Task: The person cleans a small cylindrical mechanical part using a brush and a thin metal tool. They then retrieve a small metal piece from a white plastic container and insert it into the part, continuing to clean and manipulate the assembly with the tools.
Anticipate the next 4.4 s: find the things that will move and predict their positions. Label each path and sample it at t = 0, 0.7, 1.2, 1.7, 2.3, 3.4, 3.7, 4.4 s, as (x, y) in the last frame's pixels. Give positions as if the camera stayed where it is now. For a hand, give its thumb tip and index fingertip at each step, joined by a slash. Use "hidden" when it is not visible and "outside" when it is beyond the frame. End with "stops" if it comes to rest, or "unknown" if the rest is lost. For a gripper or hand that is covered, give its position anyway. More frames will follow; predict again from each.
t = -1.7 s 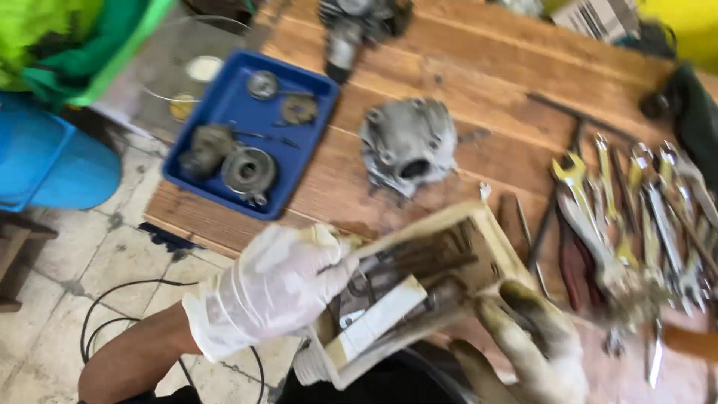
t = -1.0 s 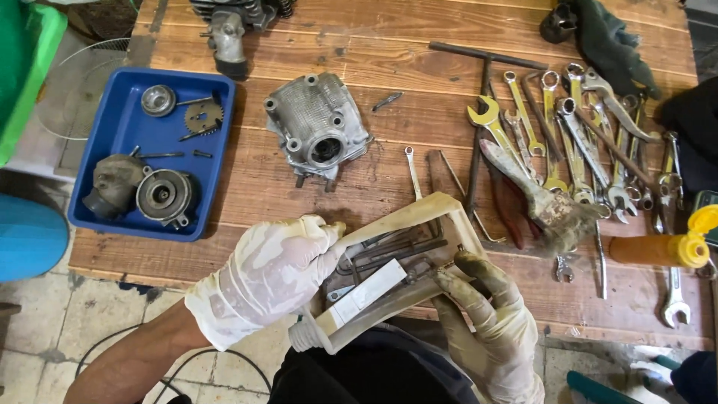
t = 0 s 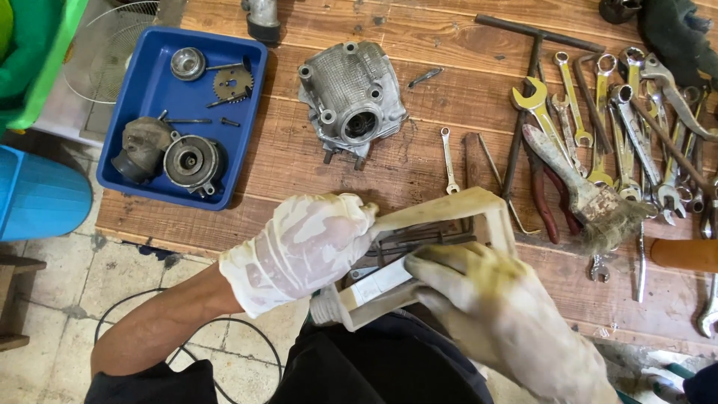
flat white rectangular block: (379, 283) (417, 255) (492, 237) (493, 237) (413, 273) (385, 282) stops
left hand: (368, 230)/(364, 230) (366, 232)/(348, 237) (373, 223)/(354, 228) (368, 227)/(356, 221) (372, 222)/(362, 215) (373, 216)/(373, 203) (372, 211)/(365, 212) (372, 215)/(370, 206)
right hand: (419, 289)/(411, 262) (474, 260)/(463, 243) (550, 268)/(538, 220) (542, 258)/(541, 224) (485, 269)/(458, 251) (475, 278)/(440, 255) (481, 286)/(440, 257) (495, 301)/(445, 263)

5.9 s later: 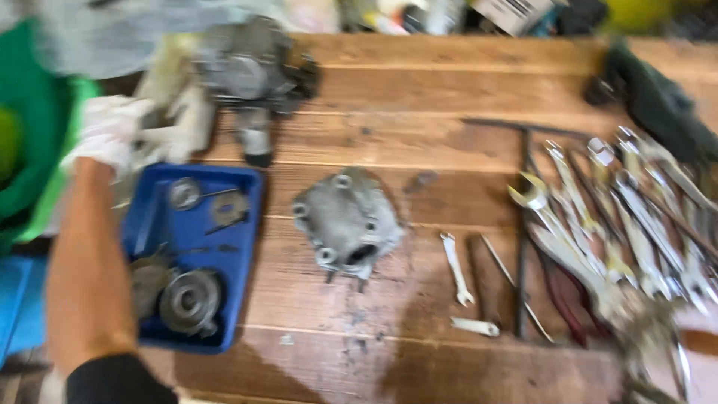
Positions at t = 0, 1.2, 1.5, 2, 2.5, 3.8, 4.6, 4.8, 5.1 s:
cut-open white plastic container: (172, 103) (211, 140) (239, 165) stops
small flat metal blade tool: (475, 327) (475, 327) (475, 327) (475, 327) (475, 327) hidden (463, 369) (460, 368) (452, 367)
small cylindrical metal part: hidden hidden outside outside (451, 364) (436, 362) (442, 369) (442, 372) (432, 368)

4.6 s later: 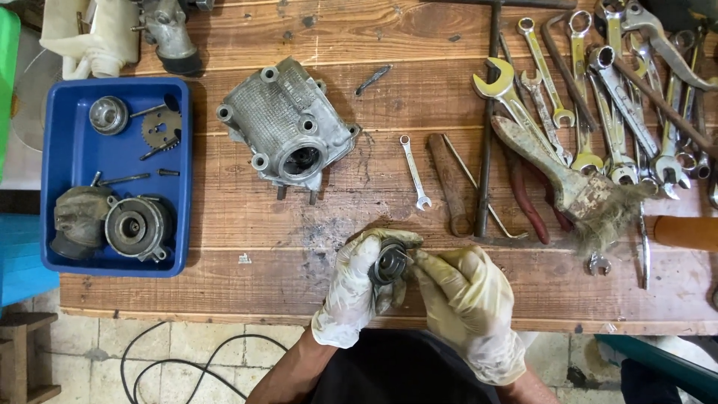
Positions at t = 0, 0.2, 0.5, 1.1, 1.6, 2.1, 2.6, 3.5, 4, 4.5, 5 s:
small flat metal blade tool: (406, 257) (405, 257) (397, 258) hidden hidden (403, 259) (410, 267) (421, 281) (465, 248) stops
worn paintbrush: (570, 185) (570, 185) (570, 185) (570, 185) (570, 185) (570, 185) (570, 185) (570, 185) (562, 150) (643, 236) outside
left hand: (373, 238)/(412, 239) (371, 238)/(413, 241) (368, 233)/(417, 247) (364, 228)/(417, 249) (368, 230)/(419, 253) (376, 237)/(420, 248) (383, 246)/(419, 243) (380, 251)/(415, 244) (373, 240)/(414, 234) (375, 233)/(419, 233) (369, 235)/(416, 238)
right hand: (417, 267)/(420, 259) (419, 268)/(420, 260) (416, 266)/(417, 254) (406, 268)/(394, 262) (411, 264)/(396, 258) (429, 270)/(417, 261) (421, 285)/(420, 276) (436, 285)/(435, 279) (601, 169)/(606, 178) unknown

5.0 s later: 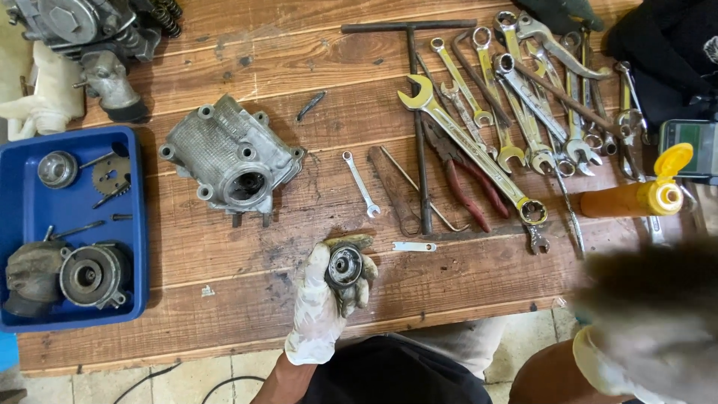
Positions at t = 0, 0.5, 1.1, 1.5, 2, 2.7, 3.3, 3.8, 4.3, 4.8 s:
small flat metal blade tool: (414, 247) (414, 247) (396, 246) hidden hidden (350, 268) (349, 267) (343, 266) (351, 261) hidden
worn paintbrush: (656, 286) (494, 149) (491, 156) stops
left hand: (319, 245)/(368, 243) (320, 239)/(364, 231) (319, 238)/(361, 226) (318, 240)/(359, 235) (336, 237)/(383, 241) (328, 236)/(373, 243) (330, 238)/(374, 246) (327, 237)/(371, 247) (328, 239)/(370, 244) (322, 238)/(365, 244)
right hand: (606, 327)/(563, 271) (470, 175)/(490, 143) (418, 245)/(405, 237) (434, 266)/(419, 255) (475, 322)/(475, 313) (362, 281)/(358, 267) (354, 274)/(354, 270) (353, 273)/(352, 270) (357, 272)/(360, 275) (350, 281)/(345, 272)

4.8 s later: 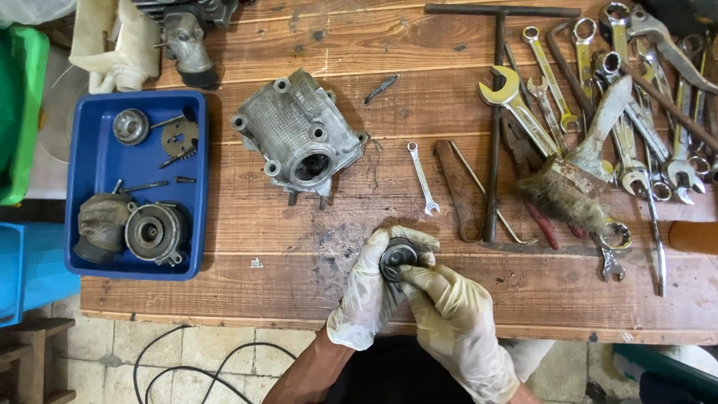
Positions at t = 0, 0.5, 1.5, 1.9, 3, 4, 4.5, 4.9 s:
small flat metal blade tool: hidden hidden hidden hidden hidden (406, 253) (404, 264) (414, 267)
left hand: (383, 230)/(426, 243) (387, 230)/(428, 249) (384, 238)/(432, 251) (384, 238)/(428, 258) (377, 233)/(418, 243) (380, 236)/(423, 244) (376, 231)/(421, 238) (384, 238)/(423, 250)
right hand: (408, 280)/(405, 270) (417, 280)/(404, 267) (425, 279)/(413, 267) (425, 285)/(404, 272) (417, 274)/(417, 265) (412, 264)/(413, 257) (419, 269)/(416, 256) (415, 273)/(411, 266)

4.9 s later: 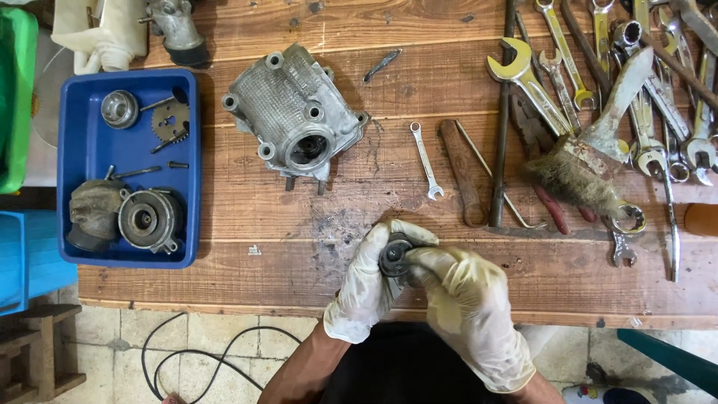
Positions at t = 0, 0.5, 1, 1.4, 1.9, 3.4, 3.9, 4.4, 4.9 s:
small flat metal blade tool: (415, 255) (430, 259) (444, 264) (459, 254) (439, 252) (415, 259) (413, 261) (406, 253) (403, 257)
left hand: (383, 225)/(425, 237) (380, 233)/(427, 237) (370, 220)/(422, 228) (375, 223)/(430, 229) (377, 227)/(434, 235) (384, 231)/(436, 226) (380, 226)/(432, 229) (373, 223)/(425, 230) (378, 229)/(426, 233)
right hand: (416, 261)/(413, 254) (428, 274)/(413, 252) (448, 270)/(453, 260) (467, 264)/(468, 235) (462, 262)/(472, 247) (428, 275)/(438, 267) (424, 276)/(433, 271) (420, 266)/(423, 256) (420, 274)/(414, 265)

